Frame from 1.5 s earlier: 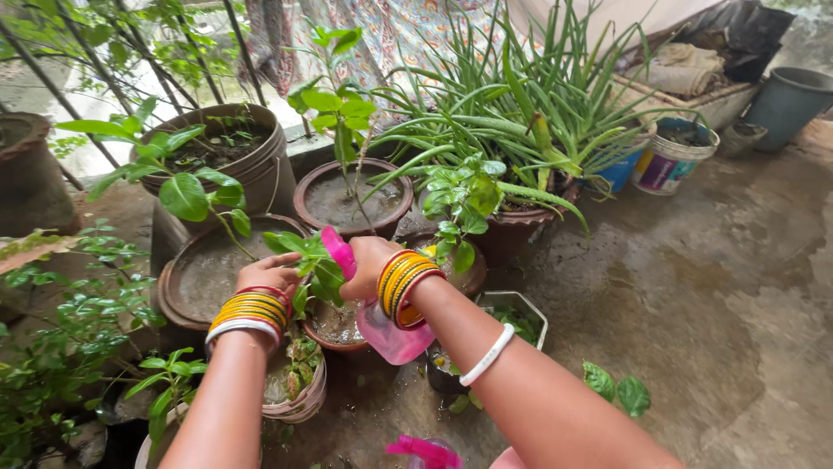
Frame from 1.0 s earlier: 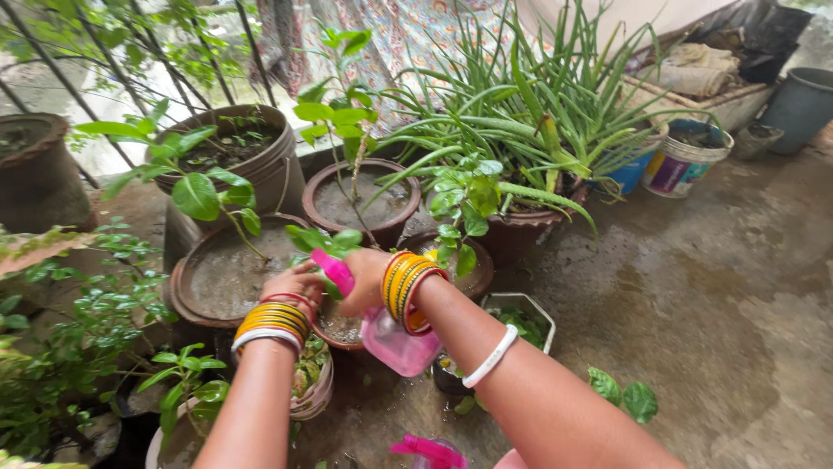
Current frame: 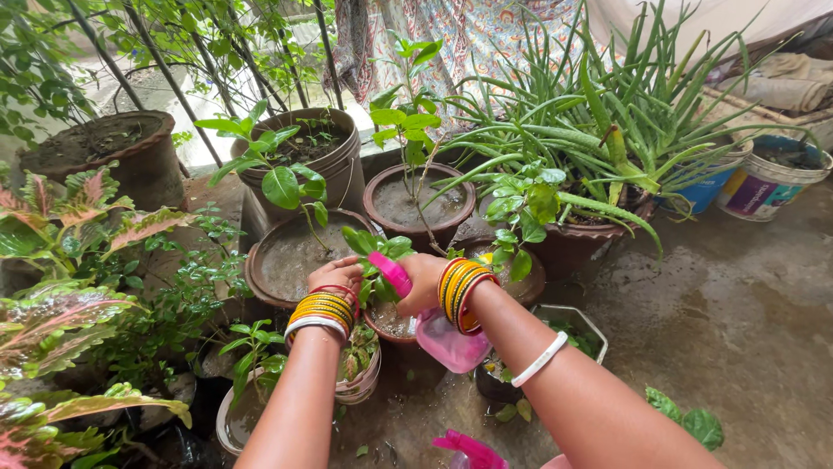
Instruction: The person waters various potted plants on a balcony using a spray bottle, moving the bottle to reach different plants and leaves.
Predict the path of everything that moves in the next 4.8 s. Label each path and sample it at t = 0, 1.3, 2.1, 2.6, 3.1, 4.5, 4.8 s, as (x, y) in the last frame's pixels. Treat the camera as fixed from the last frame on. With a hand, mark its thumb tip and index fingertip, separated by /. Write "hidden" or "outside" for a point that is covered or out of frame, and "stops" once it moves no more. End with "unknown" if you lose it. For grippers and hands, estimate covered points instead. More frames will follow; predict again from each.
pink spray bottle: (441, 326) (433, 372) (429, 368) (423, 375) (407, 371) (338, 202) (335, 183)
left hand: (360, 268)/(355, 258) (370, 347)/(368, 341) (346, 361)/(348, 356) (349, 360)/(349, 355) (346, 350)/(346, 345) (247, 146)/(181, 163) (257, 149)/(239, 158)
right hand: (401, 312)/(406, 289) (400, 374)/(388, 354) (394, 370)/(383, 343) (391, 376)/(375, 350) (371, 369)/(355, 330) (295, 179)/(299, 150) (290, 165)/(292, 133)

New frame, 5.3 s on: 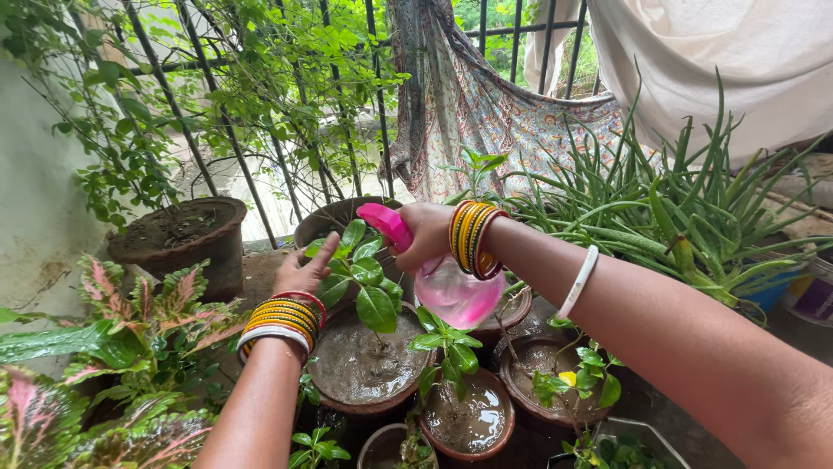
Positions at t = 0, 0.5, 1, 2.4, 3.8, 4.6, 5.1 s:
pink spray bottle: (446, 280) (448, 285) (450, 294) (465, 323) (323, 378) (291, 360) (279, 366)
left hand: (334, 242)/(312, 253) (344, 262)/(342, 258) (359, 253)/(359, 250) (351, 289)/(344, 287) (224, 291)/(221, 289) (171, 366)/(182, 347) (158, 393)/(172, 349)
right hand: (404, 264)/(405, 253) (406, 274)/(413, 260) (405, 284)/(404, 264) (422, 308)/(418, 279) (267, 365)/(271, 332) (230, 349)/(239, 315) (221, 359)/(222, 327)

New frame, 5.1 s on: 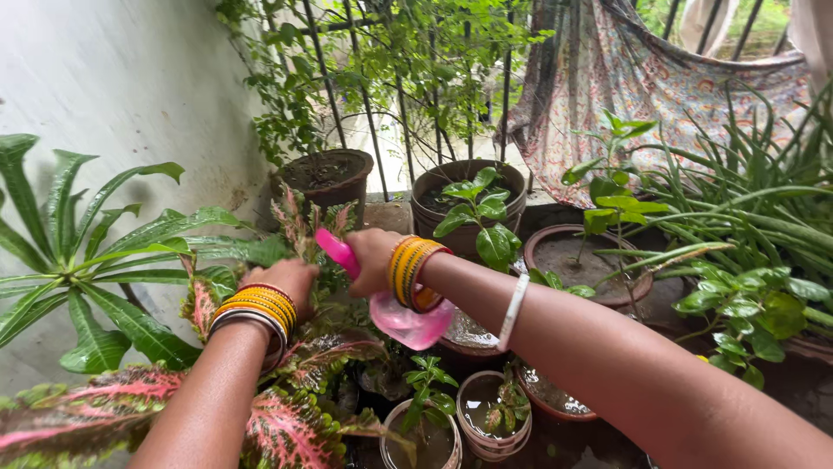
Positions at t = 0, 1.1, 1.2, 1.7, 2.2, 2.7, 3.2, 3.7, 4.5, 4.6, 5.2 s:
pink spray bottle: (398, 306) (422, 305) (418, 311) (407, 318) (345, 320) (260, 348) (213, 338) (202, 368) (266, 379) (280, 378) (359, 365)
left hand: (307, 311)/(315, 279) (326, 321)/(324, 280) (328, 325)/(328, 284) (313, 320)/(330, 288) (250, 283)/(242, 231) (71, 324)/(30, 318) (124, 312)/(118, 311) (117, 316)/(110, 316) (126, 334)/(115, 323) (126, 335)/(113, 322) (115, 328)/(87, 315)
right hand: (356, 292)/(356, 266) (381, 287)/(381, 268) (378, 293)/(382, 272) (362, 305)/(362, 275) (285, 306)/(280, 262) (180, 333)/(177, 293) (113, 342)/(125, 299) (93, 385)/(106, 344) (178, 389)/(189, 351) (192, 390)/(197, 353) (294, 360)/(297, 343)

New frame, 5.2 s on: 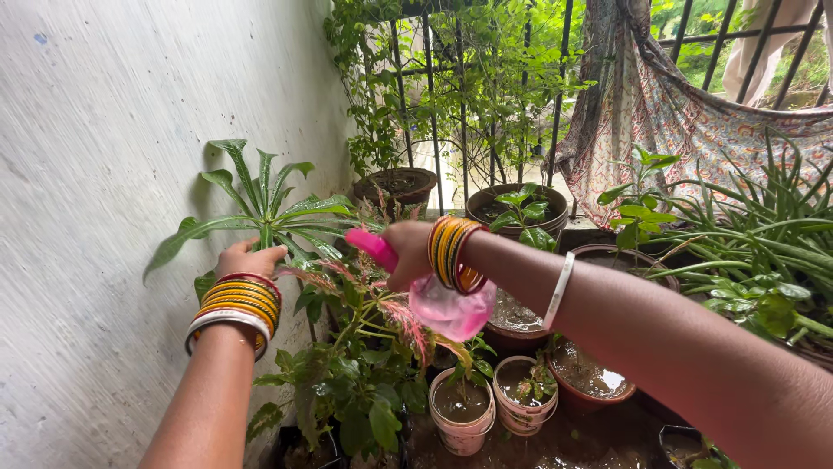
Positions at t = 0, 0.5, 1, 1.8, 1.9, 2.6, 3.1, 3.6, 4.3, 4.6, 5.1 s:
pink spray bottle: (439, 294) (455, 325) (444, 343) (475, 375) (478, 379) (471, 407) (444, 423) (409, 414) (395, 400) (391, 394) (361, 436)
left hand: (283, 251)/(262, 243) (347, 260)/(325, 245) (356, 290)/(348, 267) (401, 317)/(395, 289) (405, 318)/(395, 290) (385, 370)/(363, 335) (325, 391)/(330, 368) (319, 386)/(314, 360) (288, 344)/(258, 343) (254, 332)/(267, 344) (242, 365)/(252, 369)
right hand: (397, 282)/(397, 275) (412, 315)/(410, 291) (402, 334)/(388, 292) (440, 360)/(432, 322) (441, 360)/(429, 311) (435, 394)/(422, 357) (405, 418)/(404, 382) (369, 402)/(347, 349) (348, 392)/(332, 356) (345, 389)/(323, 338) (307, 432)/(305, 393)

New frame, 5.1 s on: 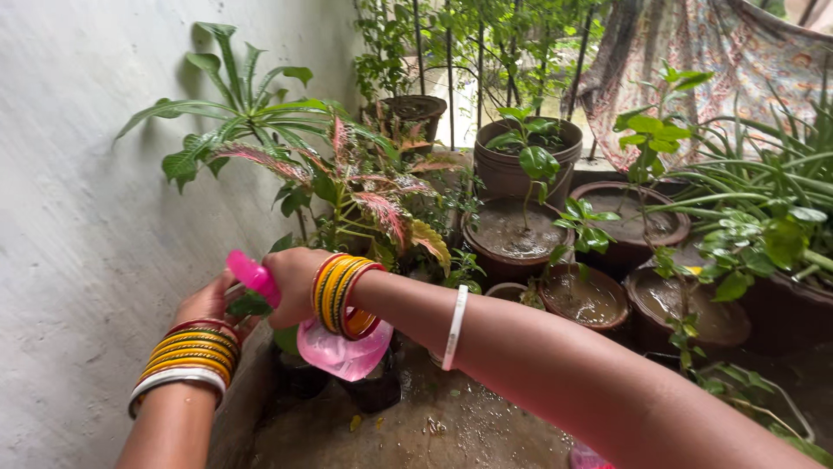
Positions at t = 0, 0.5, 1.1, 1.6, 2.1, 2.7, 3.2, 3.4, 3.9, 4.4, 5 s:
pink spray bottle: (331, 335) (368, 306) (393, 298) (443, 277) (459, 275) (504, 281) (514, 295) (513, 291) (572, 282) (586, 303) (587, 305)
left hand: (227, 267)/(238, 273) (239, 269)/(250, 273) (264, 246)/(271, 255) (328, 218)/(316, 203) (373, 196)/(353, 197) (429, 207)/(430, 199) (459, 231)/(454, 224) (462, 223)/(462, 221) (496, 219)/(497, 217) (537, 233)/(536, 234) (544, 235)/(548, 242)
right hand: (277, 323)/(280, 292) (319, 288)/(321, 256) (350, 275)/(350, 237) (404, 254)/(406, 222) (427, 244)/(432, 211) (478, 255)/(477, 221) (490, 267)/(491, 242) (488, 262)/(494, 227) (553, 244)/(566, 223) (569, 265)/(585, 244) (569, 270)/(585, 248)

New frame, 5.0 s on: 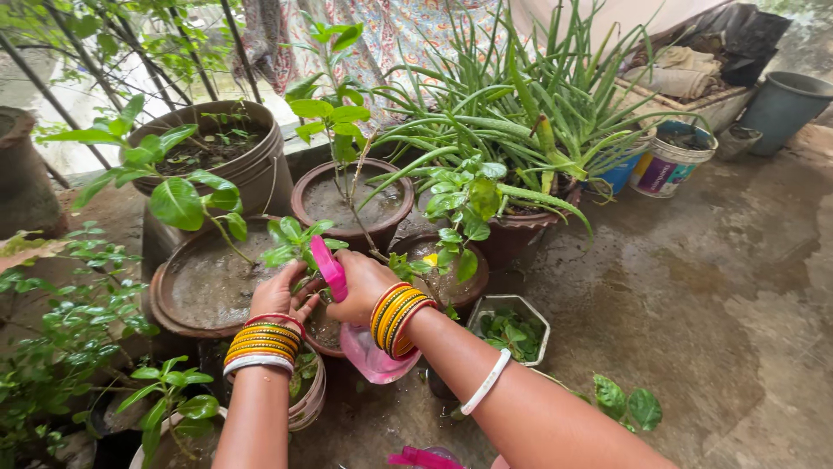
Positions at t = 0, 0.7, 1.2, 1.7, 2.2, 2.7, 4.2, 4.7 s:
pink spray bottle: (368, 339) (360, 346) (353, 324) (302, 310) (253, 335) (257, 340) (242, 337) (237, 329)
left hand: (291, 262)/(301, 263) (300, 273)/(308, 274) (300, 255)/(309, 256) (265, 284)/(292, 297) (200, 304)/(238, 288) (209, 309)/(247, 295) (198, 304)/(235, 294) (195, 303)/(226, 290)
right hand: (330, 309)/(339, 269) (320, 326)/(314, 284) (313, 295)/(320, 250) (268, 275)/(279, 224) (194, 330)/(200, 234) (184, 326)/(202, 247) (184, 314)/(203, 254) (186, 302)/(207, 245)

